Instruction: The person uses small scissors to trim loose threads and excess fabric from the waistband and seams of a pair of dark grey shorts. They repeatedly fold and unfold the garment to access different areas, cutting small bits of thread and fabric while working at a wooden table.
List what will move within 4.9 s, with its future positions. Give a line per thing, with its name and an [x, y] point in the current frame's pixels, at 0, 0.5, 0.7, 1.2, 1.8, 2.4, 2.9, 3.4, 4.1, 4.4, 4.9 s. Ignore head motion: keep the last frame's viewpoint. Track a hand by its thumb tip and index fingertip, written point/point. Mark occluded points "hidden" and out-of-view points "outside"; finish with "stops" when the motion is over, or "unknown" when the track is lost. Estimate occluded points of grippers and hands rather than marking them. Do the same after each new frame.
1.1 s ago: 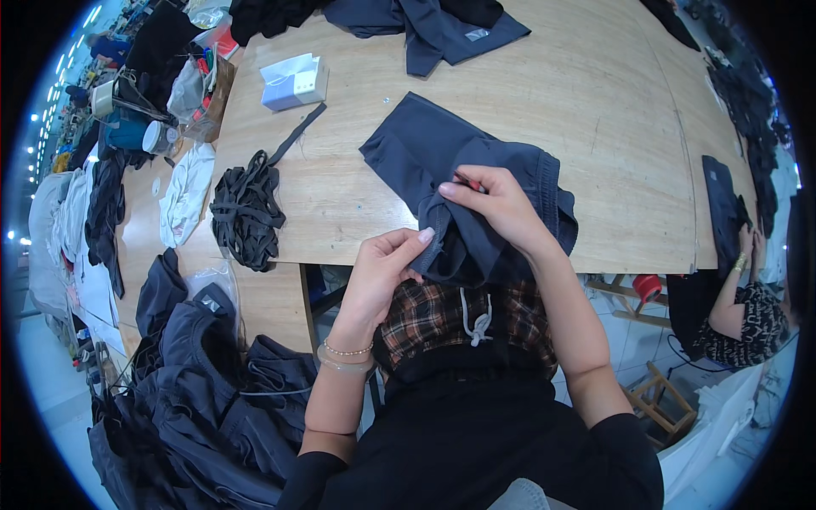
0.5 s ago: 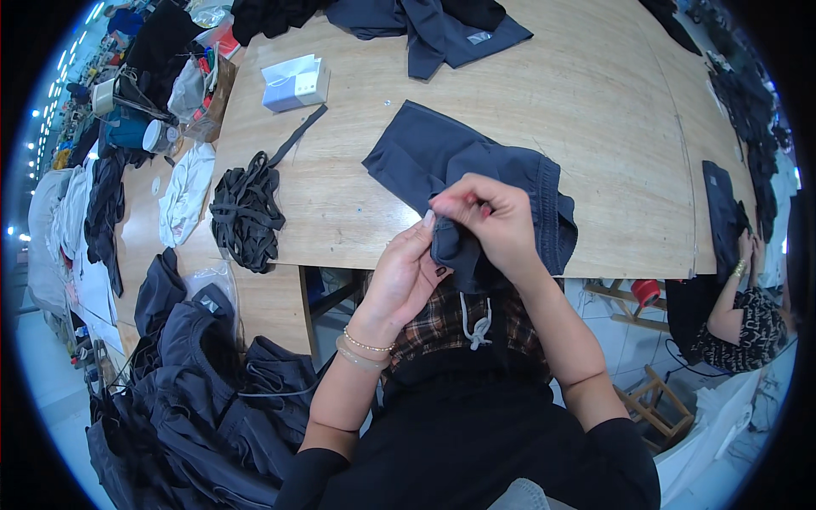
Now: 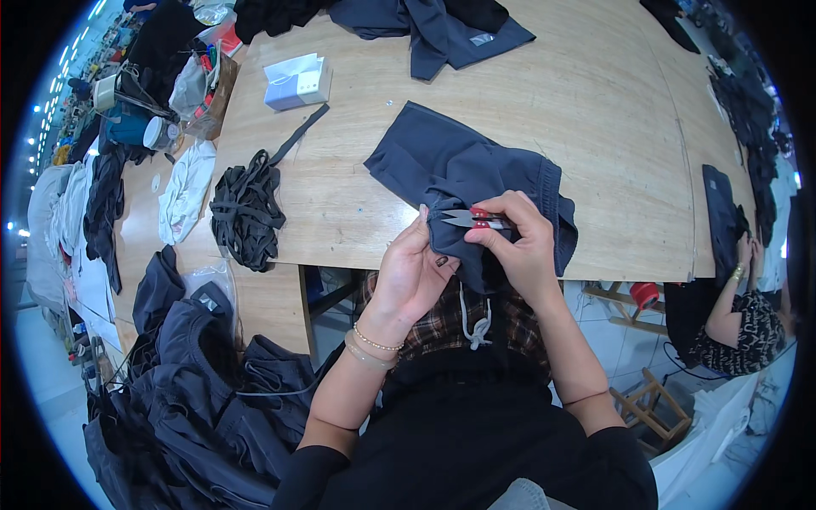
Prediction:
dark grey shorts: [472, 189] [472, 187] [471, 187] [470, 188] [466, 191] [464, 202] [479, 196] [485, 184] [506, 188] [506, 188] [493, 173]
small red-handled thread scissors: [474, 218] [482, 213] [480, 219] [498, 189] [545, 165] [616, 215] [656, 196] [678, 178] [661, 80] [533, 239] [568, 211]
left hand: [419, 208]/[451, 206] [418, 204]/[442, 209] [419, 201]/[439, 214] [426, 205]/[445, 210] [313, 203]/[293, 180] [328, 223]/[313, 211] [333, 196]/[329, 190] [324, 173]/[319, 164] [313, 117]/[304, 108] [401, 225]/[394, 199] [362, 187]/[365, 186]
right hand: [466, 236]/[480, 214] [473, 233]/[486, 210] [471, 238]/[486, 212] [477, 204]/[481, 187] [530, 171]/[521, 177] [593, 202]/[587, 218] [604, 191]/[604, 184] [651, 171]/[650, 177] [642, 76]/[628, 66] [526, 242]/[519, 229] [559, 223]/[558, 218]

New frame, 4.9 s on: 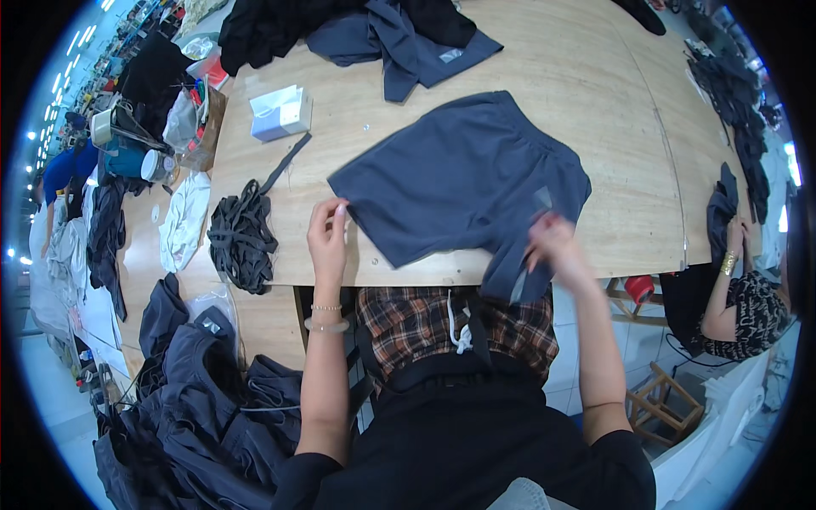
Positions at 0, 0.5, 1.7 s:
dark grey shorts: [469, 185] [634, 124] [651, 123]
small red-handled thread scissors: [547, 214] [627, 93] [525, 230]
dark grey shorts: [418, 55] [418, 55] [456, 230]
left hand: [348, 208]/[351, 207] [377, 224]/[364, 198] [389, 222]/[371, 194]
right hand: [539, 227]/[538, 223] [619, 98]/[619, 83] [518, 237]/[506, 217]

